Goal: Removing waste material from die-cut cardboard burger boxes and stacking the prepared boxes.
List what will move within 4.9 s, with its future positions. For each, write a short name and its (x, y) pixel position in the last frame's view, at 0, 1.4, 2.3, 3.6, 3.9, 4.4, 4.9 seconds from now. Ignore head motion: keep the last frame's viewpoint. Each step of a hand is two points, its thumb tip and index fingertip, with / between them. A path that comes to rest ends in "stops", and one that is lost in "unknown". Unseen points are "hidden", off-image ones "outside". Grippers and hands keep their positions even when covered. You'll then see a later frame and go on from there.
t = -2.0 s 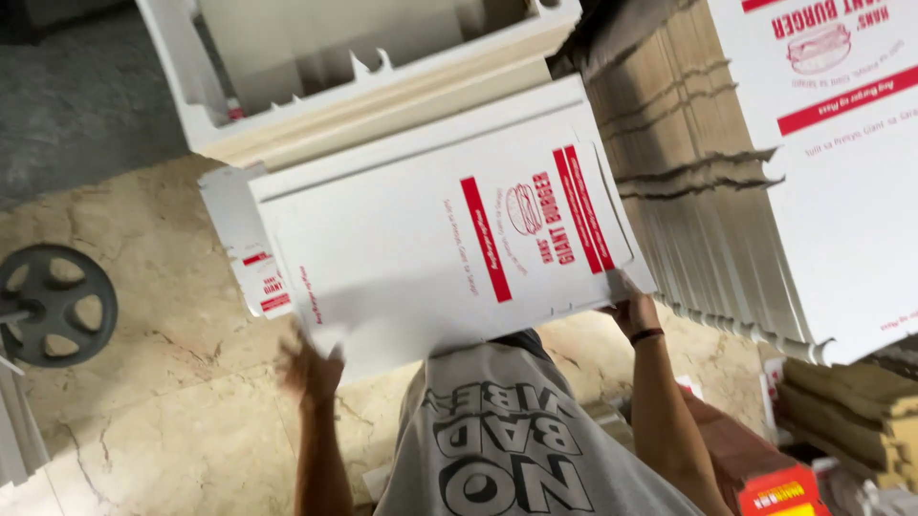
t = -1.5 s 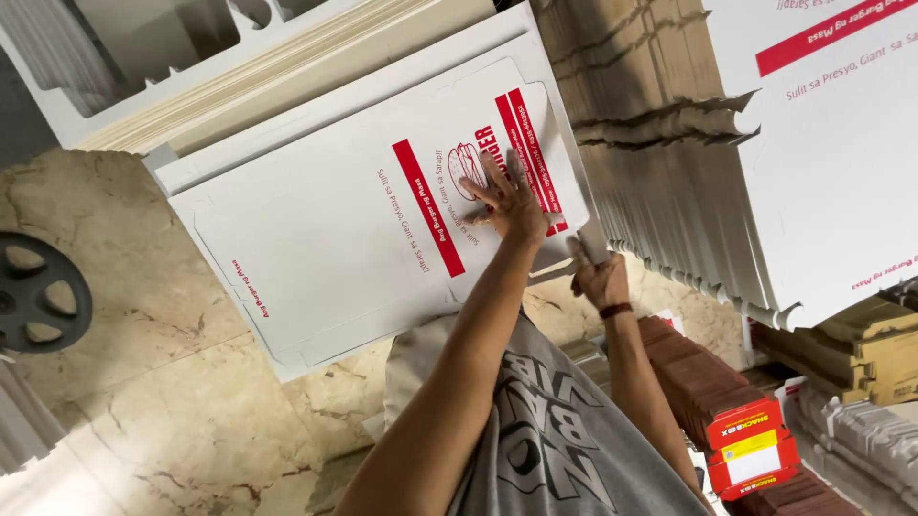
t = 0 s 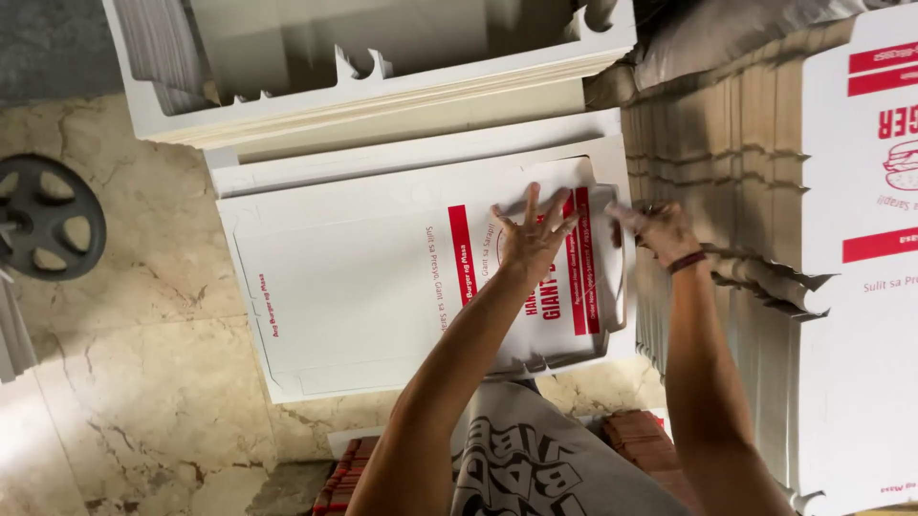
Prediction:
bunch of white printed die-cut burger box sheets: (427, 272) (442, 256) (455, 254) (448, 260) (454, 265) (453, 262) (460, 265)
left hand: (537, 269)/(572, 218) (436, 355)/(482, 350) (433, 343)/(478, 332) (436, 359)/(471, 322) (426, 359)/(469, 324) (417, 357)/(460, 326) (417, 352)/(461, 328)
right hand: (607, 199)/(630, 215) (492, 379)/(491, 378) (472, 360)/(482, 362) (440, 365)/(443, 389) (454, 385)/(448, 407) (456, 362)/(447, 394) (454, 360)/(451, 374)

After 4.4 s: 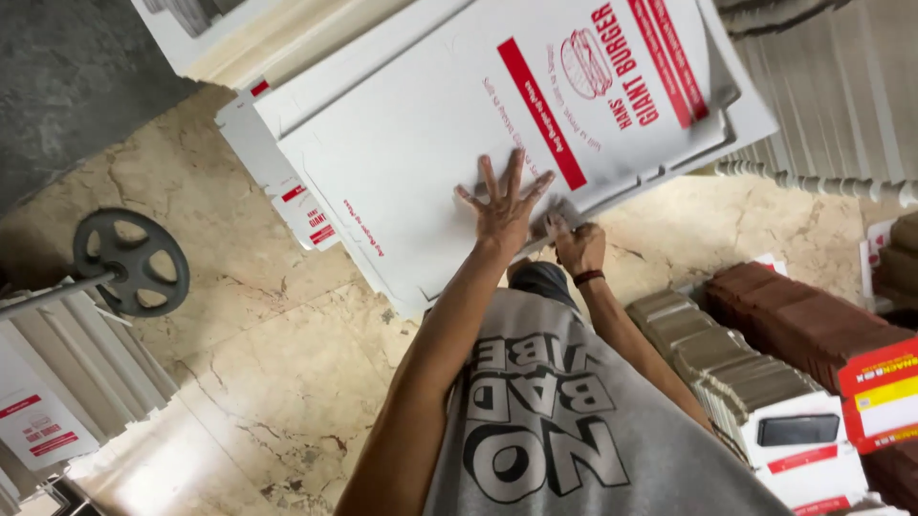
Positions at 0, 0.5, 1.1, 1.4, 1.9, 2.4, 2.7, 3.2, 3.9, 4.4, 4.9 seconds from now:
bunch of white printed die-cut burger box sheets: (514, 132) (522, 133) (526, 149) (528, 155) (529, 142) (527, 132) (537, 139) (512, 129) (512, 132) (512, 132) (520, 135)
left hand: (511, 225)/(547, 177) (510, 218)/(549, 176) (395, 281)/(429, 243) (390, 277)/(437, 239) (384, 266)/(439, 235) (399, 261)/(444, 230) (438, 184)/(428, 132) (433, 141)/(388, 68) (411, 315)/(355, 299) (453, 281)/(398, 253) (477, 124)/(436, 72)
right hand: (552, 216)/(552, 252) (551, 212)/(551, 231) (419, 314)/(427, 305) (421, 307)/(427, 313) (403, 303)/(412, 318) (402, 311)/(400, 332) (429, 324)/(434, 324) (687, 417)/(698, 421) (847, 419)/(861, 444) (865, 410)/(889, 432) (643, 238)/(644, 231)

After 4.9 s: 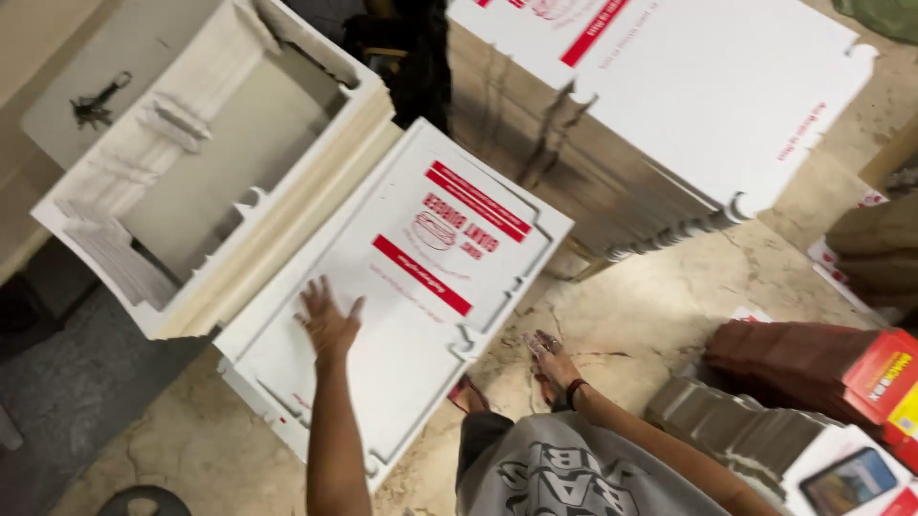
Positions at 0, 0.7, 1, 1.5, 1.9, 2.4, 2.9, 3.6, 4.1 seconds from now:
bunch of white printed die-cut burger box sheets: (406, 294) (404, 308) (402, 324) (266, 278) (255, 271) (390, 318) stops
left hand: (360, 298)/(319, 276) (347, 259)/(344, 256) (337, 294)/(333, 299) unknown
right hand: (525, 334)/(536, 329) (457, 334)/(473, 337) (463, 372)/(470, 368) (419, 337)/(423, 318) unknown

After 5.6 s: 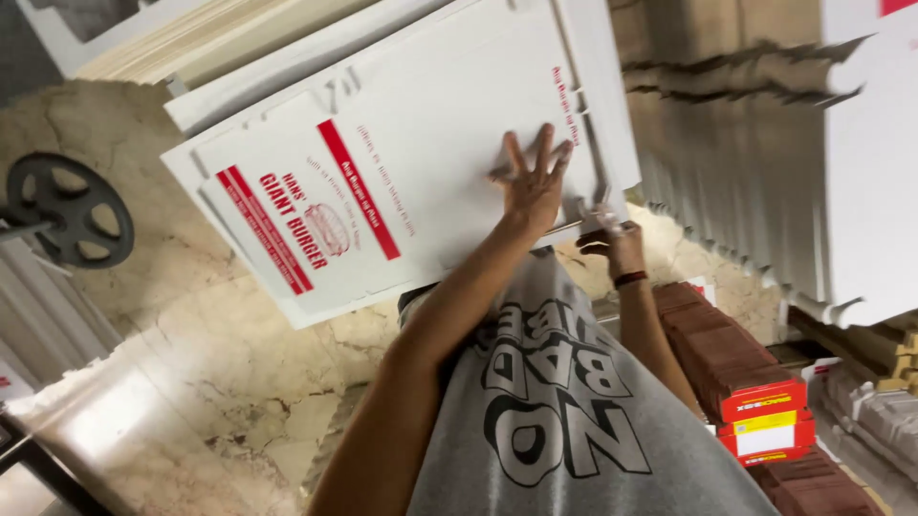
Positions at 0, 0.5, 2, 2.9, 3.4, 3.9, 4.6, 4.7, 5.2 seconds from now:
bunch of white printed die-cut burger box sheets: (402, 165) (417, 161) (413, 167) (410, 167) (393, 181) (400, 184) stops
left hand: (543, 198)/(563, 151) (411, 255)/(432, 196) (364, 229)/(360, 204) (271, 298)/(293, 281) (287, 305)/(285, 292) (270, 311)/(278, 310) (281, 309)/(284, 304) (286, 310)/(280, 303) (276, 316)/(280, 310)
right hand: (601, 215)/(593, 230) (430, 269)/(445, 283) (445, 264)/(451, 257) (539, 278)/(537, 279) (607, 174)/(625, 165) (610, 179)/(623, 166) (607, 187)/(619, 166) (606, 194)/(619, 167) (612, 191)/(620, 174)

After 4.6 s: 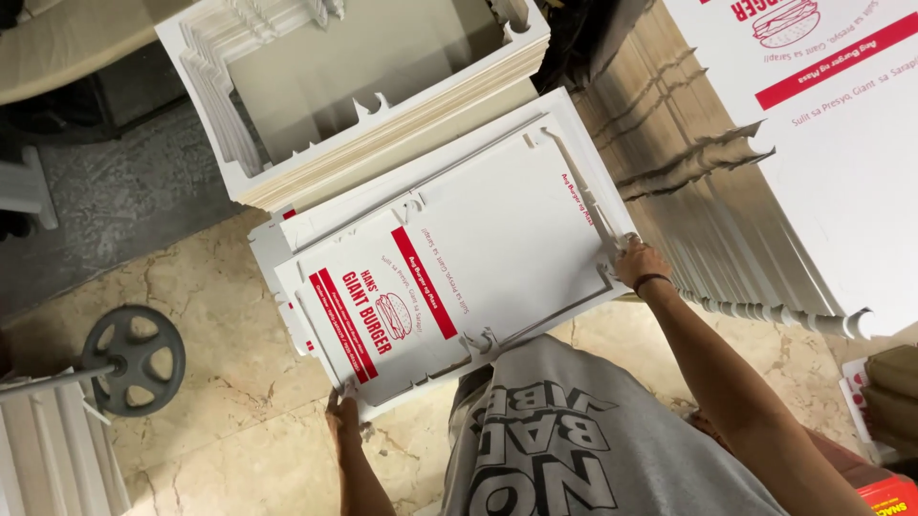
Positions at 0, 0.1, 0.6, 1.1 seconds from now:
white cardboard waste trim frame: (456, 265) (454, 265) (458, 268) (440, 233)
left hand: (350, 381)/(349, 383) (355, 379)/(346, 380) (343, 390)/(343, 391) (215, 325)/(229, 330)
right hand: (622, 254)/(628, 241) (623, 259)/(628, 241) (628, 258)/(631, 249) (645, 128)/(645, 131)

